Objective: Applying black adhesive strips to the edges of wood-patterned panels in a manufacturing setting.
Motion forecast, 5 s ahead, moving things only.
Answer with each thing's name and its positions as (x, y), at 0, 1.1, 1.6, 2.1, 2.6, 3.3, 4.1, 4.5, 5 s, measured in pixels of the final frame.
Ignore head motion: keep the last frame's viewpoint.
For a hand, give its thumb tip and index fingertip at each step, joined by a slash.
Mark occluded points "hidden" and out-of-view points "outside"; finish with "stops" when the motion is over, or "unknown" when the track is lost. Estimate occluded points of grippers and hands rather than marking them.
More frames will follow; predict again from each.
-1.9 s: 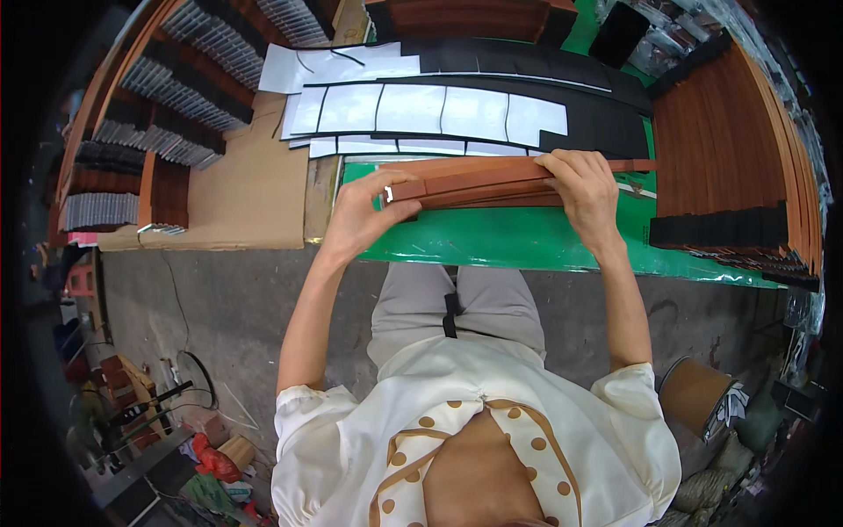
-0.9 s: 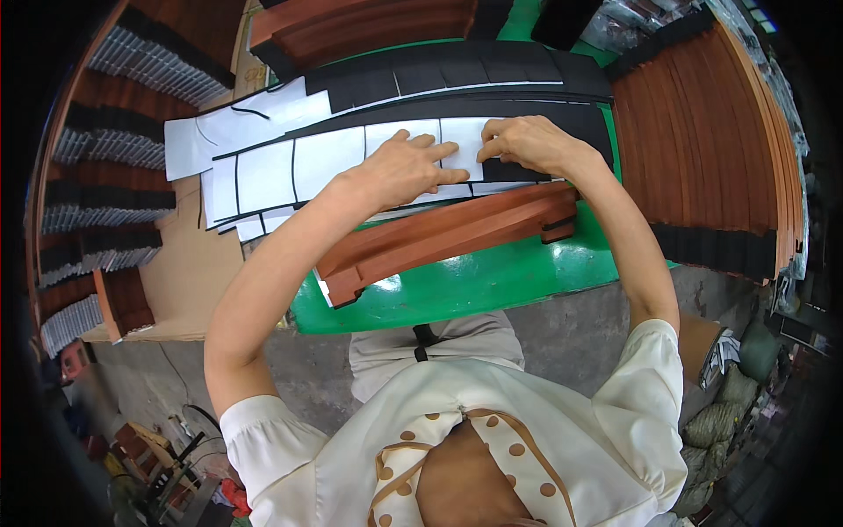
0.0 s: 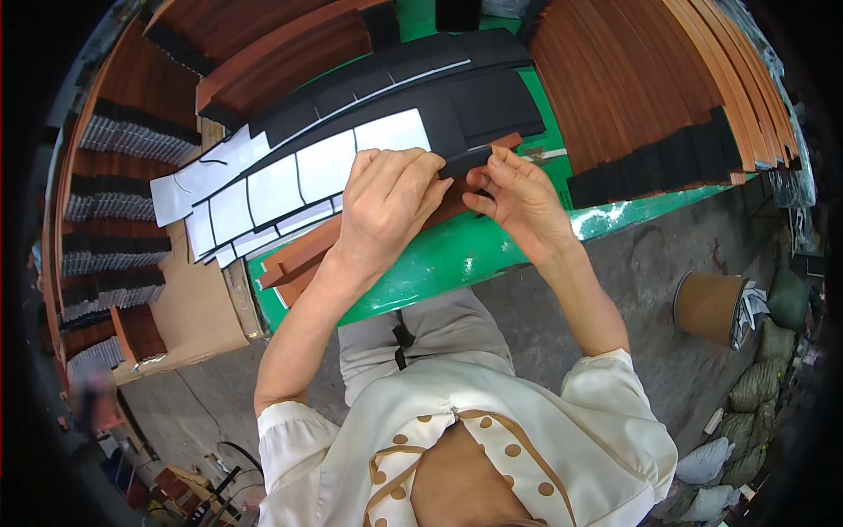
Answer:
wood-patterned panel: (395, 211) (386, 213) (388, 213) (389, 212) (392, 212) (388, 212) (390, 207) (384, 212) (367, 229)
long black adhesive strip: (465, 161) (487, 144) (486, 147) (487, 147) (497, 149) (502, 144) (504, 141) (495, 147) hidden
left hand: (438, 184)/(437, 163) (479, 169)/(471, 148) (479, 164)/(471, 150) (481, 164)/(471, 152) (482, 165)/(487, 147) (482, 162)/(490, 144) (481, 160)/(485, 144) (468, 205)/(469, 169) (262, 183)/(254, 164)
right hand: (494, 160)/(481, 155) (508, 151)/(501, 135) unknown

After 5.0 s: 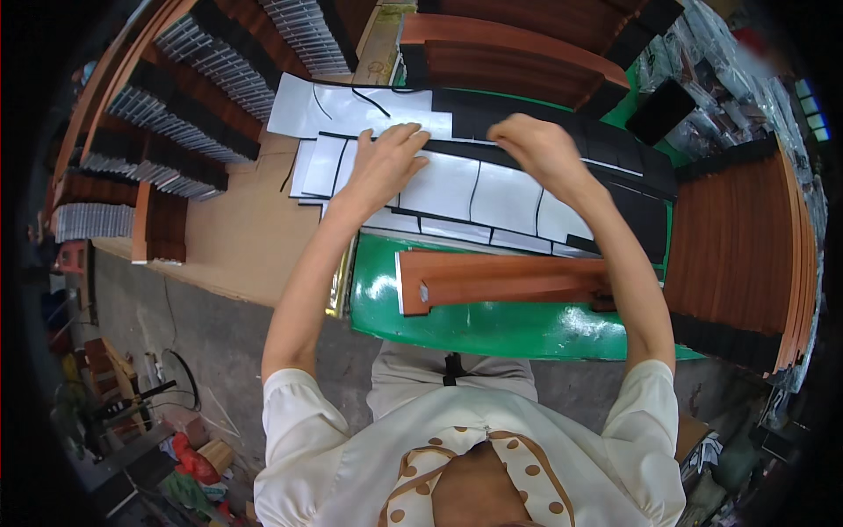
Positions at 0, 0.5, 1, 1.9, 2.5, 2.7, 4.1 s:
wood-patterned panel: (527, 279) (527, 279) (527, 279) (554, 277) (554, 277) (554, 278) (531, 252)
long black adhesive strip: hidden hidden hidden (635, 305) (633, 302) (633, 302) (645, 278)
short black adhesive strip: (441, 101) (441, 101) (431, 169) (451, 283) (443, 285) (441, 287) (417, 274)
left hand: (421, 162)/(422, 137) (444, 157)/(438, 129) (441, 176)/(433, 169) (440, 286)/(433, 259) (439, 286)/(433, 263) (439, 286)/(432, 265) (448, 274)/(417, 257)
right hand: (502, 144)/(499, 137) (458, 115)/(456, 110) (461, 176)/(459, 170) (466, 282)/(464, 265) (461, 286)/(459, 270) (462, 286)/(459, 268) (649, 254)/(651, 247)

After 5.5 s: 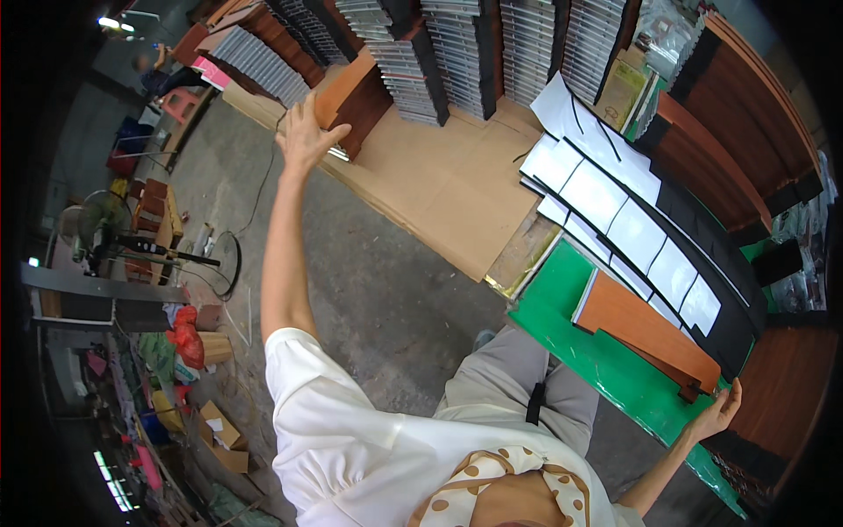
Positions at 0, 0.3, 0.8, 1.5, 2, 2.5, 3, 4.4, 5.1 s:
wood-patterned panel: (342, 90) (318, 86) (377, 192) (675, 341) (665, 345) (665, 345) (665, 345) (681, 353) (689, 356)
short black adhesive strip: hidden hidden hidden hidden (662, 172) (649, 168) (685, 242) (644, 316) (641, 321)
left hand: (335, 126)/(305, 95) (292, 106)/(293, 103) (290, 318)/(312, 281) (605, 320)/(609, 294) (631, 218)/(638, 196) (636, 217)/(639, 193) (671, 227)/(667, 220) (621, 316)/(625, 295) (617, 312)/(633, 302)
right hand: (727, 390)/(736, 381) (722, 384)/(725, 374) (647, 366)/(650, 357) (677, 359)/(693, 341) (676, 221)/(674, 212) (653, 183)/(653, 181) (681, 242)/(681, 244) (639, 323)/(648, 308) (639, 326)/(648, 314)

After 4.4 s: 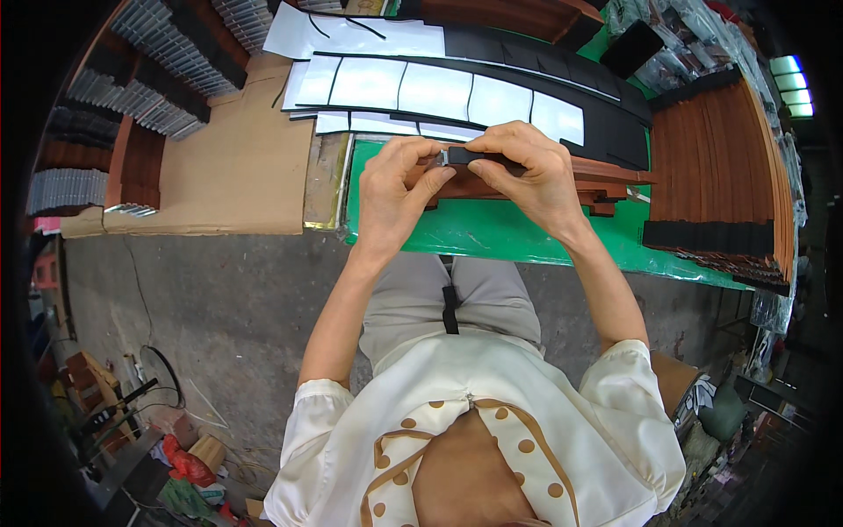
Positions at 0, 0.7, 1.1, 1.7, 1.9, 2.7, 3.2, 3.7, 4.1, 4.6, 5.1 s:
wood-patterned panel: (553, 173) (564, 169) (568, 162) (546, 169) (546, 169) (546, 169) (546, 169) (529, 172) stops
long black adhesive strip: hidden hidden (612, 131) (576, 138) (583, 128) (675, 202) (660, 228) (660, 177) stops
left hand: (450, 172)/(440, 150) (444, 172)/(451, 151) (429, 175)/(444, 156) (475, 137)/(505, 130) (468, 140)/(500, 131) (626, 198)/(653, 187) (615, 229)/(633, 214) (623, 190)/(628, 165) (623, 180)/(625, 169) stops
right hand: (475, 168)/(474, 146) (478, 171)/(477, 152) (491, 167)/(488, 135) (568, 150)/(552, 150) (574, 143)/(572, 138) (658, 196)/(644, 194) (635, 242)/(651, 220) (650, 185)/(653, 173) (643, 182)/(645, 170) stops

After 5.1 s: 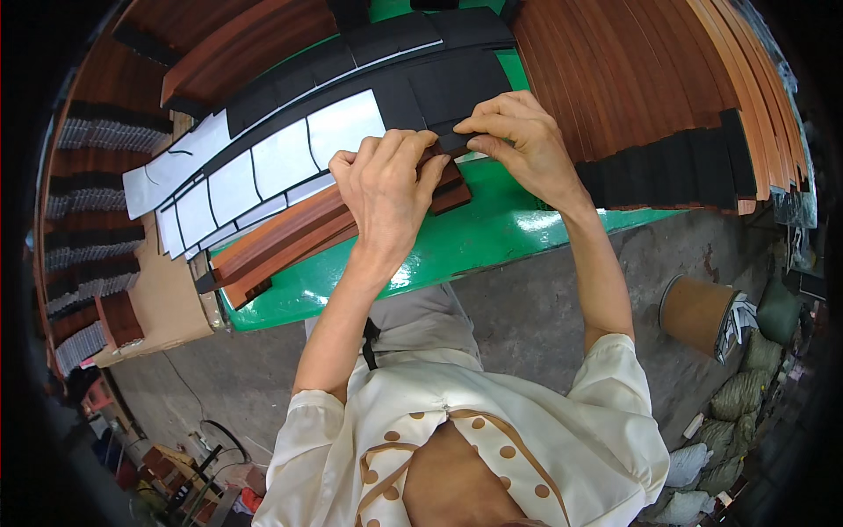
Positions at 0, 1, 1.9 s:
left hand: (441, 159)/(429, 142) (444, 159)/(429, 145) (434, 165)/(447, 139)
right hand: (472, 145)/(467, 126) (484, 127)/(481, 98) (465, 127)/(486, 104)

